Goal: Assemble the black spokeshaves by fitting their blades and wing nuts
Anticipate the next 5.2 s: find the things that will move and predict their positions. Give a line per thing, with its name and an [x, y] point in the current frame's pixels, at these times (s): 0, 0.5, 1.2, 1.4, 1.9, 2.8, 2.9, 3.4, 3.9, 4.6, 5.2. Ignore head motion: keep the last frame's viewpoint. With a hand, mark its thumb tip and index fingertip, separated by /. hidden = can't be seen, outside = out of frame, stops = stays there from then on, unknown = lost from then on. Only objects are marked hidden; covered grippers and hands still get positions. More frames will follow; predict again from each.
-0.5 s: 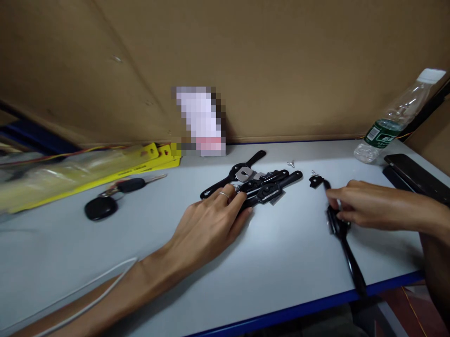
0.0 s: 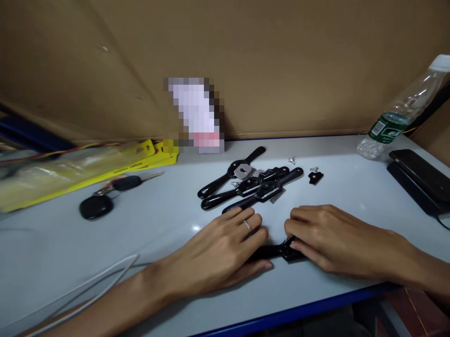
left hand: [273, 259]/[261, 245] [265, 244]/[271, 238] [264, 244]/[277, 236] [263, 243]/[278, 236] [263, 248]/[276, 240] [261, 247]/[277, 241] [260, 247]/[276, 239] stops
right hand: [299, 239]/[296, 246] [314, 234]/[294, 243] [316, 234]/[291, 247] [309, 231]/[308, 255] [311, 238]/[305, 256] [314, 239]/[306, 257] [317, 233]/[305, 248] [310, 242]/[305, 260] [289, 244]/[294, 244] [284, 238]/[294, 243] [285, 240]/[296, 246]

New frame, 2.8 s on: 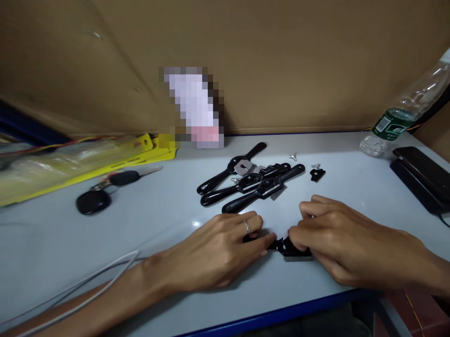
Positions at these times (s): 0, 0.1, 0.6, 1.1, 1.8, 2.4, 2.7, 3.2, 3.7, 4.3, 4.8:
black spokeshave: [295, 248] [295, 247] [294, 248] [293, 248] [293, 241] [293, 243] [294, 241] [293, 241] [293, 233] [293, 235] [294, 242]
slotted steel blade: [297, 256] [297, 256] [297, 256] [297, 256] [297, 256] [297, 256] [297, 256] [297, 256] [297, 256] [295, 209] [297, 200]
black cap plate: [296, 245] [296, 244] hidden hidden [290, 237] [291, 238] [287, 232] [285, 226] [285, 197] stops
silver wing nut: hidden [296, 235] [294, 234] [292, 233] [293, 228] [295, 227] [294, 226] [297, 221] [298, 179] stops
right hand: [315, 238]/[307, 255] [318, 231]/[305, 246] [311, 240]/[306, 258] [289, 242]/[295, 242] [285, 235]/[294, 241] [286, 238]/[296, 244] [287, 232]/[291, 230] [289, 226]/[290, 230] [299, 206]/[299, 215] [319, 205]/[298, 210] [304, 200]/[299, 195]

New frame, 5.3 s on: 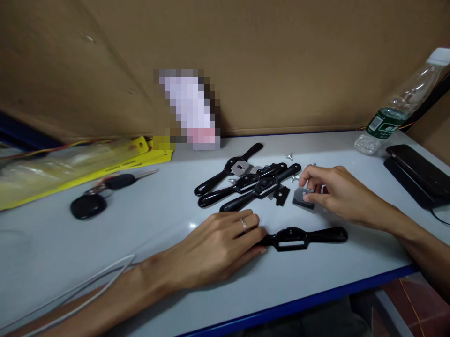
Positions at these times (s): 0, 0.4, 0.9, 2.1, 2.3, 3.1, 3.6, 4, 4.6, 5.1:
black cap plate: [313, 173] [313, 173] [313, 173] [312, 174] [314, 176] [306, 194] [298, 202] [302, 187] [307, 191] [300, 188]
slotted steel blade: [304, 197] [289, 222] [288, 227] stops
right hand: [306, 196]/[302, 191] [287, 219]/[292, 221] [287, 219]/[289, 226] [322, 169]/[309, 163] [320, 175]/[312, 175] [310, 194]/[309, 196] [303, 201]/[301, 207] [314, 187]/[311, 189] [318, 191]/[311, 192] [311, 191]/[309, 190]

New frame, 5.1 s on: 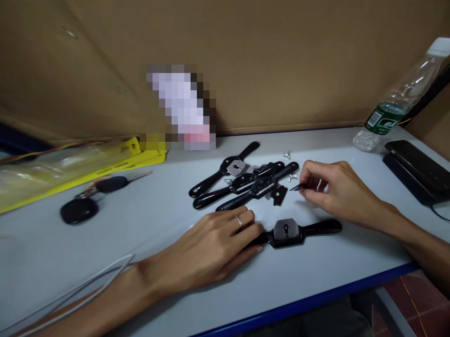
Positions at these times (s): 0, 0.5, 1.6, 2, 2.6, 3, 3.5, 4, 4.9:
black cap plate: [297, 187] [300, 183] [304, 178] [308, 179] [315, 176] [314, 174] [310, 172] [304, 173] [283, 224]
right hand: [309, 190]/[307, 189] [309, 185]/[308, 185] [314, 181]/[313, 180] [314, 180]/[320, 182] [317, 174]/[324, 183] [318, 172]/[318, 181] [306, 172]/[308, 175] [308, 173]/[308, 182] [284, 217]/[283, 224]

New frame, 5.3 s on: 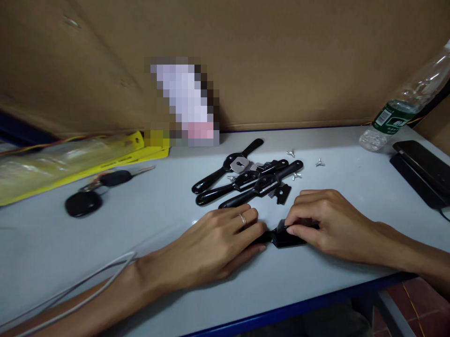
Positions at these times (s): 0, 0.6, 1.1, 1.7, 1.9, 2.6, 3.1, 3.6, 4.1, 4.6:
silver wing nut: [320, 163] [320, 163] [319, 162] [311, 178] [308, 185] [290, 219] [285, 221] [286, 224] [288, 228] hidden
right hand: [288, 227]/[286, 234] [325, 155]/[327, 168] [320, 160]/[320, 164] [328, 168]/[328, 173] [328, 172]/[327, 175] [290, 220]/[294, 227] [284, 218]/[292, 228] [285, 226]/[286, 233] [284, 221]/[291, 231] [291, 218]/[287, 224]

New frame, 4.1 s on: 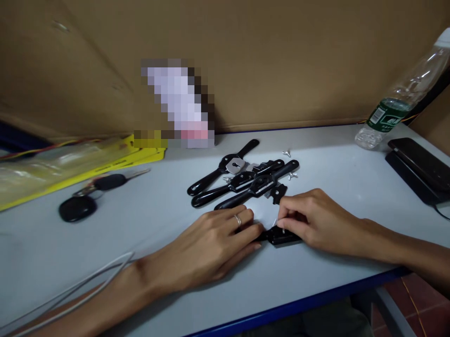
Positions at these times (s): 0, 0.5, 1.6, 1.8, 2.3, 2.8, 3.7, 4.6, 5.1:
right hand: [280, 221]/[287, 231] [288, 217]/[284, 224] [290, 210]/[294, 225] [303, 217]/[277, 235] [299, 218]/[277, 229] [282, 223]/[284, 230] [291, 206]/[304, 222] [287, 223]/[304, 239] [286, 225]/[298, 237]

